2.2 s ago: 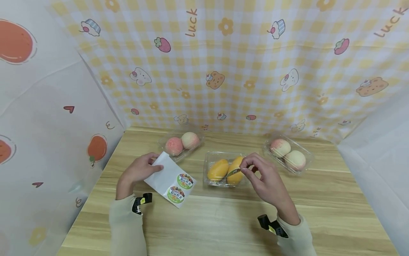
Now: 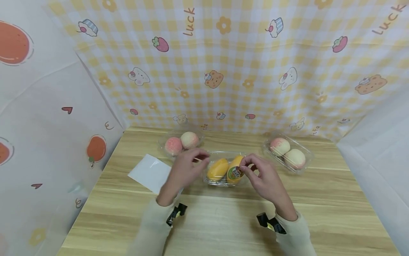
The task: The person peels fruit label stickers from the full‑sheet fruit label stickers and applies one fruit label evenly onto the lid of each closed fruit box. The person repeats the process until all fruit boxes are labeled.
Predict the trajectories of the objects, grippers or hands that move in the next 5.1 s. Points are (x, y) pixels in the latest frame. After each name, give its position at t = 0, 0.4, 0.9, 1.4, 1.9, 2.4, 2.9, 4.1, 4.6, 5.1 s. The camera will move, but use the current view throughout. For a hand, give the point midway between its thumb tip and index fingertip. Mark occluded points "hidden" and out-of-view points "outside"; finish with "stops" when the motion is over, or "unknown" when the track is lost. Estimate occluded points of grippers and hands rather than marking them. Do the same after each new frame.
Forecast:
oval fruit label sticker: (235, 173) (234, 175) (232, 173) (231, 163) (230, 161) (231, 160) (230, 154) (229, 159) (228, 162) (228, 163)
left hand: (207, 158) (228, 170) (229, 174) (223, 163) (222, 161) (222, 160) (220, 154) (219, 160) (219, 162) (218, 164)
right hand: (239, 169) (236, 171) (233, 171) (237, 168) (239, 166) (239, 164) (238, 156) (236, 160) (235, 163) (235, 164)

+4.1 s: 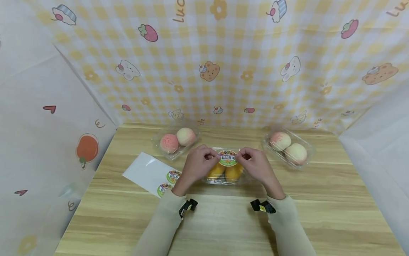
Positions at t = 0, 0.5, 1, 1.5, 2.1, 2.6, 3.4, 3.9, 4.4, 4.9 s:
left hand: (216, 159) (216, 161) (215, 163) (216, 164) (216, 165) (215, 166) (216, 164) (222, 164) (214, 161) (204, 166)
right hand: (235, 158) (234, 161) (233, 162) (233, 164) (233, 164) (233, 164) (231, 162) (225, 164) (230, 164) (240, 167)

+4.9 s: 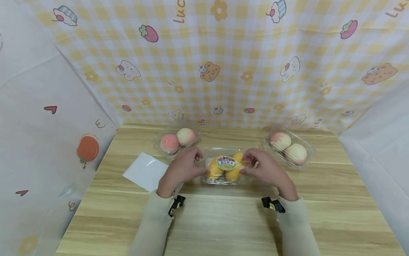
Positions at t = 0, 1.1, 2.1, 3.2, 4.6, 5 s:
oval fruit label sticker: (226, 163) (226, 163) (228, 153) (229, 148) (230, 141) (231, 138)
clear plastic box of mangoes: (224, 168) (226, 167) (227, 158) (229, 153) (229, 145) (230, 143)
left hand: (204, 166) (205, 167) (207, 160) (207, 163) (210, 158) (211, 157)
right hand: (240, 167) (243, 167) (245, 162) (247, 159) (249, 159) (249, 157)

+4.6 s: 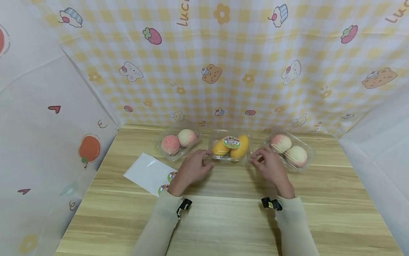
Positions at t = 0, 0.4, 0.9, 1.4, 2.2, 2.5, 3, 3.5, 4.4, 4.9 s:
left hand: (211, 159) (212, 158) (212, 157) (211, 156) (211, 156) (211, 156) (211, 155) (195, 144) (156, 147) (156, 149)
right hand: (250, 161) (250, 158) (249, 156) (248, 155) (247, 155) (247, 155) (249, 155) (246, 153) (212, 141) (203, 135)

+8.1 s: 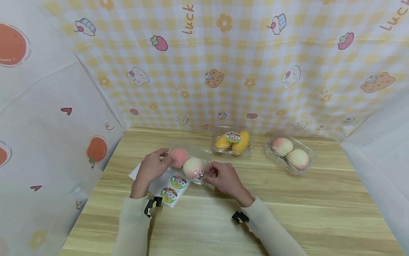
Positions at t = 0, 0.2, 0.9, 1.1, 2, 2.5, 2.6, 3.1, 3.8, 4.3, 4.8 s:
clear plastic box of peaches: (187, 164) (190, 166) (210, 170) (216, 171) (227, 174) stops
left hand: (168, 153) (171, 153) (190, 159) (196, 161) (205, 169) (205, 169) (206, 169) (206, 169) (209, 169) (208, 169) (191, 162)
right hand: (203, 178) (205, 183) (227, 187) (236, 186) (251, 184) (249, 178) (248, 179) (249, 180) stops

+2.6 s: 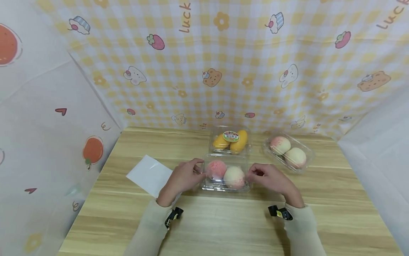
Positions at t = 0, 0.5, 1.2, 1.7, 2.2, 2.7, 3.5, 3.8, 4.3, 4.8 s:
left hand: (204, 169) (204, 169) (207, 169) (206, 169) (189, 163) (172, 177) (176, 176) stops

